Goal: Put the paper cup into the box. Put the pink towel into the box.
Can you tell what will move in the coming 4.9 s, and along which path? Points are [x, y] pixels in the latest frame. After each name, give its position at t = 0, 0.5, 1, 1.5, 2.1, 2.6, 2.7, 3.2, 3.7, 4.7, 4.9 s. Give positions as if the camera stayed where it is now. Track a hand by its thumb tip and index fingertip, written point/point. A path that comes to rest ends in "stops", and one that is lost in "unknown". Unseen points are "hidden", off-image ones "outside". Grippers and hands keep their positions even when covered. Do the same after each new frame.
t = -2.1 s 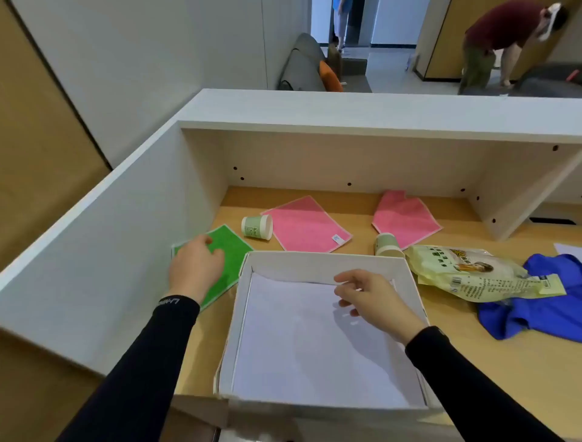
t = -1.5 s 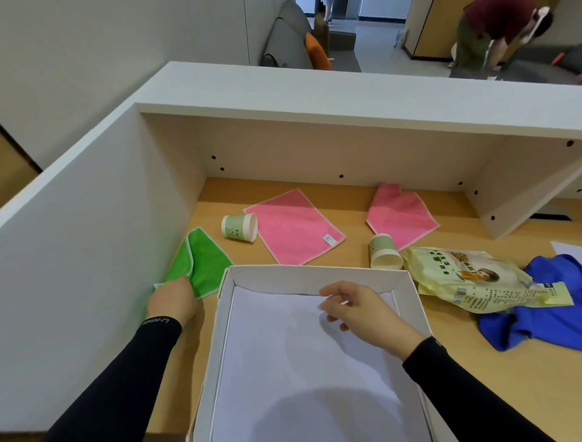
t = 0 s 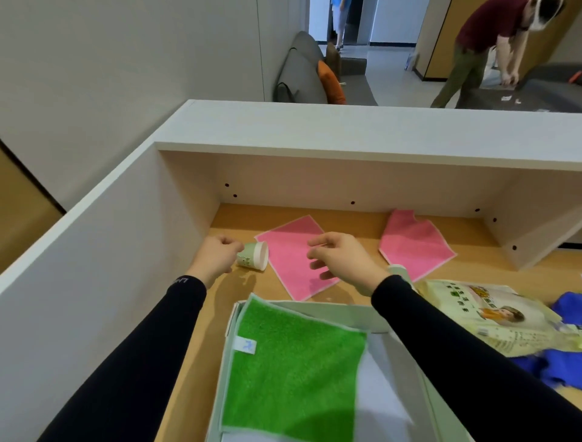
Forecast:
green and white paper cup: [253, 256] [256, 255] [306, 276] outside stops
green and white paper cup: [398, 273] [398, 273] [398, 273] [398, 273] [391, 287] [397, 233] [384, 254] [335, 396] stops
pink towel with white label: [296, 258] [296, 258] [296, 258] [296, 258] [296, 258] [296, 258] [296, 258] [296, 258] [296, 258] [366, 287] [355, 349]
left hand: [240, 242]/[242, 245] [247, 237]/[249, 243] [277, 234]/[280, 251] [357, 254]/[360, 263] [398, 260]/[398, 282] [378, 212]/[390, 235] [367, 235]/[379, 257] [296, 257]/[302, 264] [283, 251]/[278, 256] [337, 284]/[346, 282] [343, 378]/[349, 388]
right hand: [312, 250]/[307, 245] [265, 243]/[263, 245] [320, 252]/[313, 256] [436, 273]/[423, 268] [407, 265]/[396, 274] [438, 204]/[419, 229] [425, 225]/[412, 253] [378, 251]/[371, 252] [351, 253]/[350, 248] [412, 256]/[401, 254] [401, 311]/[391, 319]

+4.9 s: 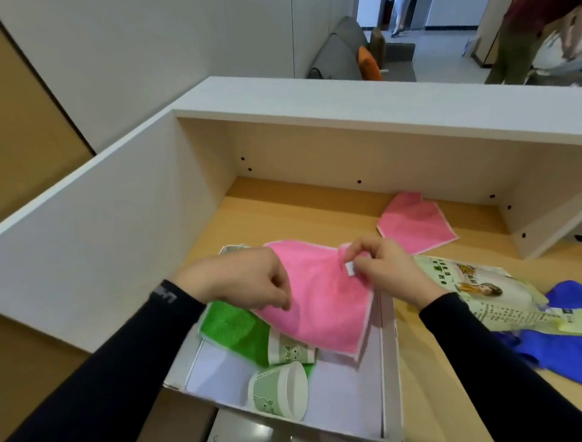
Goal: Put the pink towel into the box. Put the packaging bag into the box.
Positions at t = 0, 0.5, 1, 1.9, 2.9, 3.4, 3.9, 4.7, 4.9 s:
pink towel with white label: [320, 296] [346, 305] stops
pink towel: [415, 223] [415, 223] [415, 223] [416, 219] [288, 327] [289, 339] stops
yellow-green packaging bag: [486, 293] [486, 293] [486, 293] [486, 293] [486, 293] [486, 293] [476, 293] [365, 226] [287, 305]
left hand: [287, 298]/[291, 307] [341, 274]/[350, 271] [422, 213]/[420, 215] [412, 189]/[420, 186] [256, 300]/[255, 297] [448, 262]/[438, 243] [449, 290]/[439, 290] [310, 181]/[313, 179] [234, 282]/[244, 283]
right hand: [358, 261]/[344, 264] [431, 274]/[420, 259] [494, 221]/[484, 212] [440, 194]/[431, 193] [338, 334]/[335, 334] [559, 300]/[556, 287] [546, 319]/[542, 309] [462, 187]/[457, 190] [357, 267]/[350, 275]

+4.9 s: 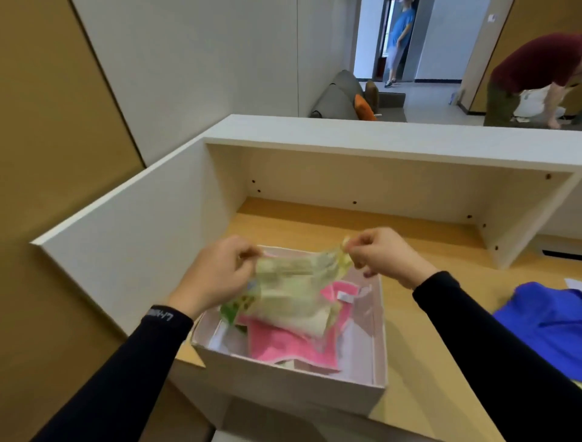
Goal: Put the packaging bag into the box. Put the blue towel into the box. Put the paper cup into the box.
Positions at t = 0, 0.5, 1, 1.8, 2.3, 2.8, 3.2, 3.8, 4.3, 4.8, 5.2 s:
yellow-green packaging bag: [293, 290] [287, 310] [287, 310] [287, 310] [287, 310] [287, 310] [287, 310] [281, 331] [242, 317] stops
blue towel: [546, 324] [546, 324] [546, 324] [573, 340] outside [481, 166] [301, 233] [280, 274] stops
green and white paper cup: hidden hidden hidden hidden hidden [538, 292] [538, 292] [538, 292] [538, 292] [538, 292] outside
left hand: [256, 256]/[263, 258] [298, 237]/[298, 259] [520, 281]/[512, 284] [531, 336]/[532, 337] outside [559, 135]/[540, 104] [296, 210]/[295, 190] [294, 288]/[293, 281] [342, 262]/[335, 252] [491, 276]/[478, 275] [580, 314]/[552, 286]
right hand: [349, 250]/[344, 257] [389, 269]/[381, 263] outside outside outside [526, 241]/[536, 195] [379, 261]/[367, 243] [309, 298]/[316, 305] [362, 262]/[364, 255] [560, 280]/[554, 270] outside

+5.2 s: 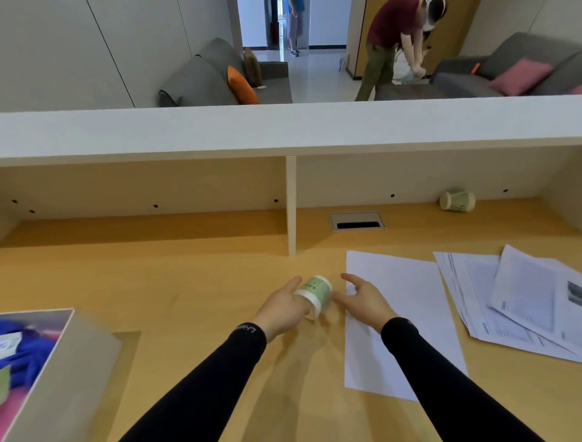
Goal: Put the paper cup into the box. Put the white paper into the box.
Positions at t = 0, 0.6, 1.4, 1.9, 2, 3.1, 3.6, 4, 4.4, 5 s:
green and white paper cup: [314, 295] [281, 284] [12, 349] [27, 344] [27, 344] [27, 344] [27, 344] hidden hidden hidden
blank white paper sheet: [400, 324] [400, 324] [400, 324] [400, 324] [400, 324] [406, 335] [340, 284] [105, 287] outside outside
left hand: [305, 306]/[300, 276] [273, 270]/[277, 261] outside [111, 297]/[128, 281] [153, 294]/[167, 281] [379, 337]/[378, 340] [295, 294]/[302, 292] [36, 326]/[51, 305] outside outside
right hand: [329, 292]/[340, 272] [284, 272]/[285, 259] outside/[17, 338] [153, 313]/[164, 293] [199, 309]/[209, 290] [452, 346]/[458, 354] [380, 302]/[379, 289] [188, 271]/[177, 261] outside outside

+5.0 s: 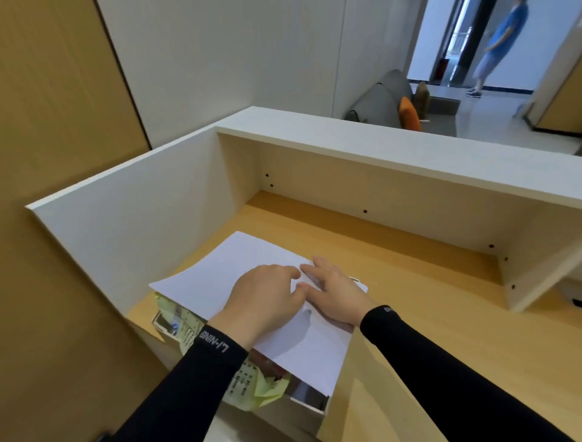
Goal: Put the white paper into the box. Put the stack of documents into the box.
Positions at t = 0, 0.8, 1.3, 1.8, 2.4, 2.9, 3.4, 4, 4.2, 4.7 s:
blank white paper sheet: [264, 305] [445, 409] stops
left hand: [307, 278]/[302, 262] outside outside outside outside outside outside outside outside outside
right hand: [298, 281]/[301, 261] outside outside outside outside outside outside outside outside outside

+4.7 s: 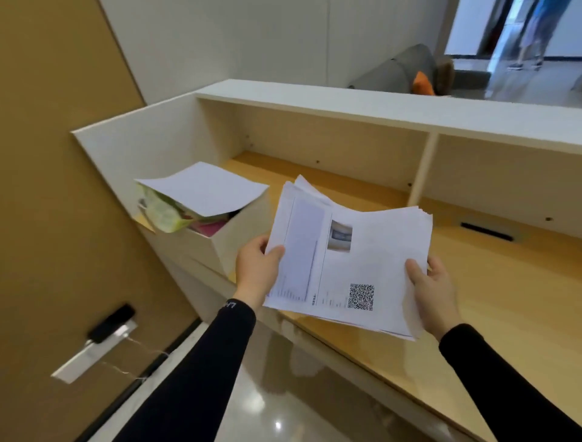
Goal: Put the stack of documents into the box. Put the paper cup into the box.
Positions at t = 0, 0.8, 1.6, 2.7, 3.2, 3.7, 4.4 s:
yellow-green packaging bag: [166, 212] [166, 212] [166, 212] [335, 256] [462, 304] [450, 299] hidden
blank white paper sheet: [205, 187] [205, 187] [205, 187] [374, 245] [536, 309] [536, 318] [536, 318]
stack of printed documents: [346, 264] [216, 170] [209, 192] [367, 221] [471, 252] [466, 248] [466, 248]
white cardboard box: [216, 230] [216, 230] [216, 230] [335, 273] [432, 315] [404, 374] [404, 374]
left hand: [280, 246]/[286, 250] [161, 132]/[163, 110] [176, 161]/[166, 160] [326, 201]/[326, 200] [422, 230]/[426, 225] [481, 205]/[476, 195] outside
right hand: [409, 262]/[406, 255] [259, 177]/[269, 162] [250, 180]/[266, 189] [415, 240]/[440, 224] [563, 287]/[576, 268] outside outside

